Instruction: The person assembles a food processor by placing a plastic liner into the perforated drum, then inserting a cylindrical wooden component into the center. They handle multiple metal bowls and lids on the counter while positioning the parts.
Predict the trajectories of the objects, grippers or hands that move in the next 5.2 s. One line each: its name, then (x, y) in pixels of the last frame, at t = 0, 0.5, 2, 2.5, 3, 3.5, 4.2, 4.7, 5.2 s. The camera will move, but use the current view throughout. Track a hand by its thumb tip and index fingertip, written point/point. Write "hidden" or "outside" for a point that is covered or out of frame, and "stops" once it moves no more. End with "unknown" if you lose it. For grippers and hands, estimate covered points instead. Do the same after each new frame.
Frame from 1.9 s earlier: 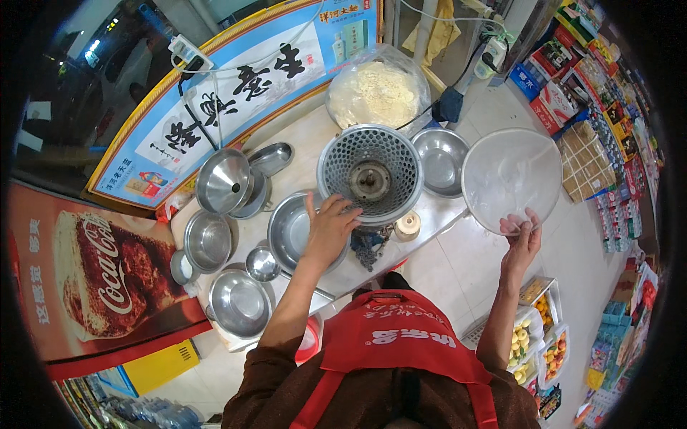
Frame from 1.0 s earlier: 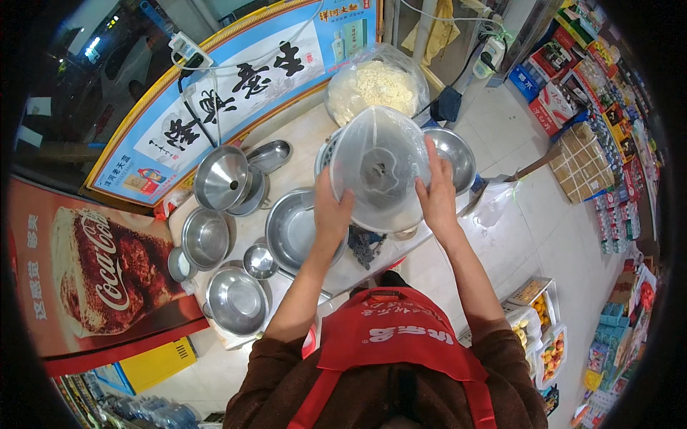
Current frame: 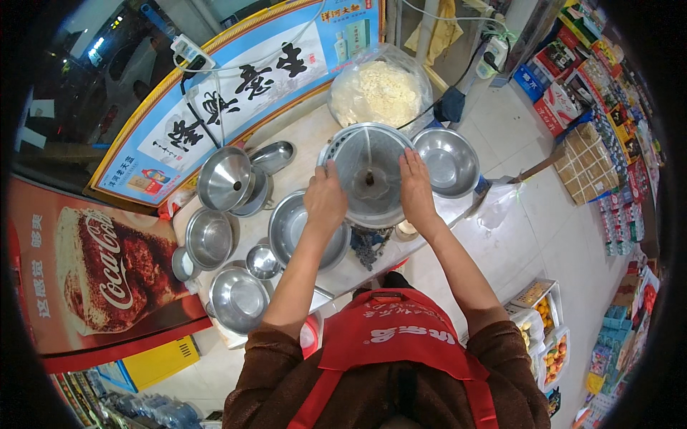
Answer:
left hand: (338, 192)/(328, 163) (339, 188)/(332, 163) (335, 174)/(334, 165) (333, 170)/(335, 162) (330, 172)/(333, 164) (347, 181)/(347, 168) (365, 188)/(358, 188) (362, 186)/(361, 185) (367, 190)/(366, 189)
right hand: (410, 182)/(403, 157) (408, 181)/(401, 158) (372, 201)/(383, 198) (366, 195)/(382, 195) (367, 193)/(386, 193) (377, 187)/(396, 185) (380, 186)/(396, 177) (377, 199)/(377, 192) (382, 192)/(388, 193)

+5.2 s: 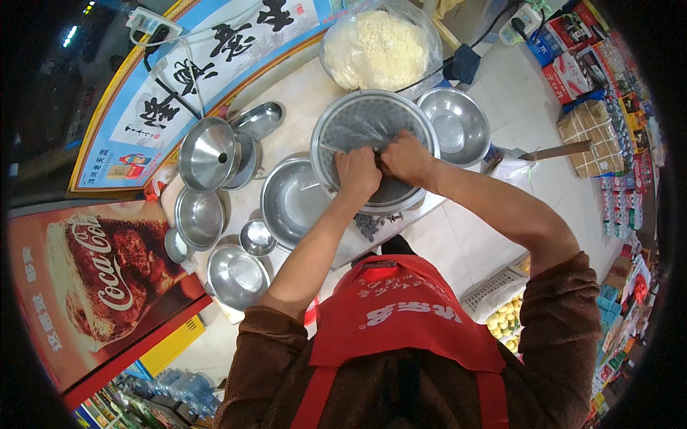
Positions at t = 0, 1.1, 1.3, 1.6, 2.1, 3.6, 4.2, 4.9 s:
left hand: (370, 164)/(369, 164) (361, 175)/(356, 169) (359, 170)/(359, 163) (352, 166)/(353, 159) (355, 165)/(359, 153) (313, 285)/(314, 278) (335, 269)/(333, 265) (311, 277)/(301, 279)
right hand: (388, 166)/(394, 167) (389, 171)/(385, 160) (385, 172)/(382, 160) (383, 174)/(382, 160) (386, 168)/(384, 158) (408, 218)/(408, 211) (417, 215)/(417, 208) (429, 193)/(433, 182)

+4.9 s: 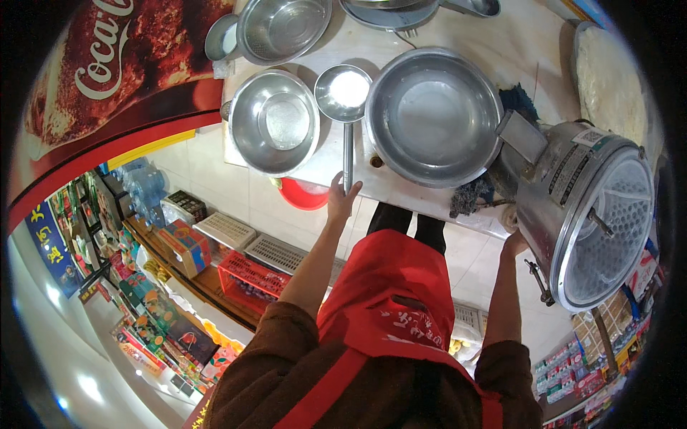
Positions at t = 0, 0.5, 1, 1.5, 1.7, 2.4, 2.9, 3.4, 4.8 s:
cream plastic disc with centre hole: (511, 218) (446, 122) (437, 119) (413, 136) (400, 134) (363, 148) (346, 145) stops
tan round grinding stone: hidden (512, 217) (512, 217) (506, 218) (504, 219) (476, 201) (445, 122) (447, 124) (417, 112)
steel wool scrubber: (466, 199) (466, 199) (466, 199) (466, 199) (466, 199) (466, 199) (467, 198) (468, 197) (427, 92)
left hand: (356, 184)/(342, 174) (314, 190)/(308, 186) (334, 177)/(329, 162) (416, 134)/(422, 133) (407, 136)/(411, 137) (364, 147)/(367, 143) (341, 153)/(320, 147) (430, 138)/(442, 123) (411, 122)/(405, 114)
right hand: (518, 222)/(530, 219) (443, 131)/(458, 111) (438, 127)/(445, 111) (447, 171)/(448, 160) (495, 215)/(507, 209) (460, 217)/(476, 207) (435, 139)/(445, 123) (466, 200)/(477, 191) (420, 99)/(428, 83)

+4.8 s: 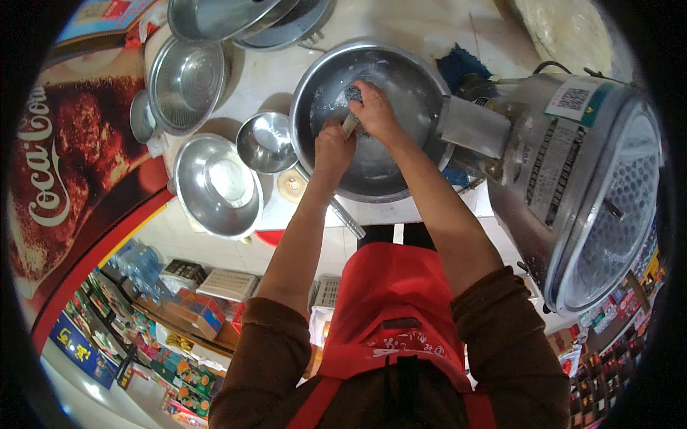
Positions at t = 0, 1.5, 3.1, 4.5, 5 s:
tan round grinding stone: (350, 123) (367, 123) (360, 134) (365, 131) (367, 132)
steel wool scrubber: (355, 95) (386, 109) (377, 112) (391, 100) (390, 114)
left hand: (351, 134)/(342, 128) (349, 138)/(349, 122) (341, 148)/(344, 138) (350, 141)/(352, 128) (357, 142)/(356, 126)
right hand: (352, 106)/(354, 84) (383, 117)/(385, 96) (382, 123)/(376, 105) (383, 109)/(385, 91) (386, 127)/(385, 105)

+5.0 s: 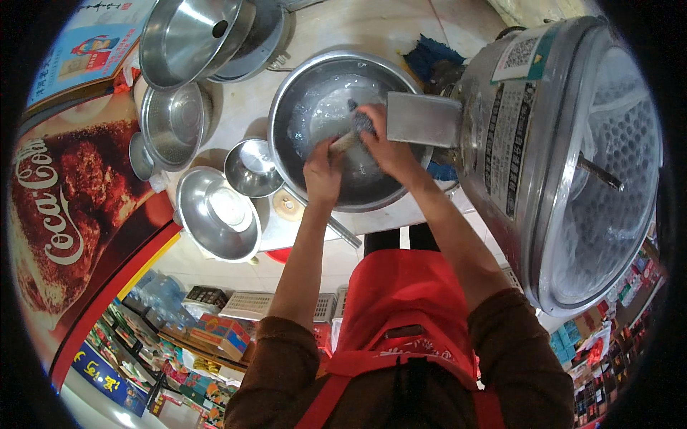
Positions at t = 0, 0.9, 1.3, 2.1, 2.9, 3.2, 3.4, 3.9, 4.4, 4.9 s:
cream plastic disc with centre hole: (288, 204) (288, 204) (288, 204) (288, 204) (288, 204) (288, 204) (283, 202) (317, 175) (358, 144) (364, 135)
tan round grinding stone: (343, 143) (347, 144) (345, 145) (343, 131) (341, 132) (341, 128) (335, 130) (283, 160) (288, 226) (295, 208)
steel wool scrubber: (362, 121) (365, 117) (368, 123) (373, 112) (485, 196) stops
left hand: (339, 154)/(336, 138) (336, 157)/(336, 142) (346, 153)/(342, 136) (350, 137)/(342, 129) (358, 157)/(340, 134) (344, 151)/(337, 129) (342, 156)/(331, 133) (277, 172)/(282, 152) (290, 237)/(286, 222) (294, 224)/(296, 218)
right hand: (365, 134)/(359, 112) (377, 124)/(367, 109) (368, 136)/(367, 115) (375, 126)/(373, 99) (425, 218)/(426, 202) (294, 229)/(291, 229) (292, 208)/(289, 211) (292, 220)/(285, 207) (366, 138)/(367, 127) (363, 147)/(367, 138)

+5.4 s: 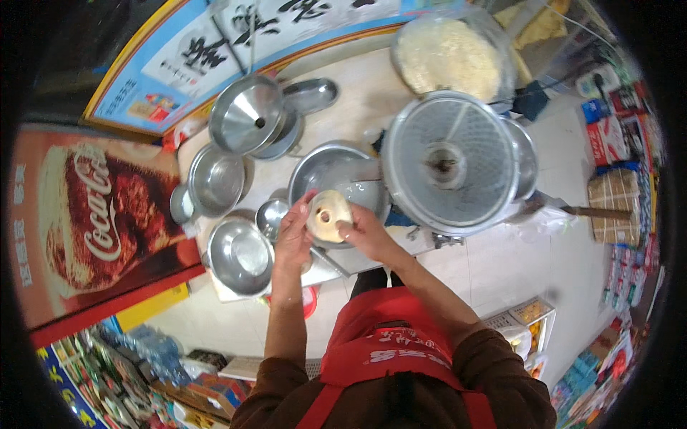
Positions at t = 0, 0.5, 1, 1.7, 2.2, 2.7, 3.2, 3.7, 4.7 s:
cream plastic disc with centre hole: (328, 216) (413, 179) (463, 164) (454, 136) (439, 164) (437, 163) (437, 162) (438, 162) (446, 165)
left hand: (304, 206)/(314, 193) (394, 168)/(395, 128) (437, 165)/(446, 137) (436, 131)/(435, 111) (423, 161)/(426, 145) (420, 164)/(425, 158) (411, 184)/(412, 183) (415, 187)/(415, 195) (311, 225)/(317, 206)
right hand: (336, 226)/(327, 212) (446, 199)/(396, 184) (489, 171)/(465, 158) (473, 148)/(465, 132) (451, 168)/(445, 163) (448, 172)/(443, 165) (447, 167)/(441, 161) (449, 159)/(448, 147) (500, 178)/(492, 155)

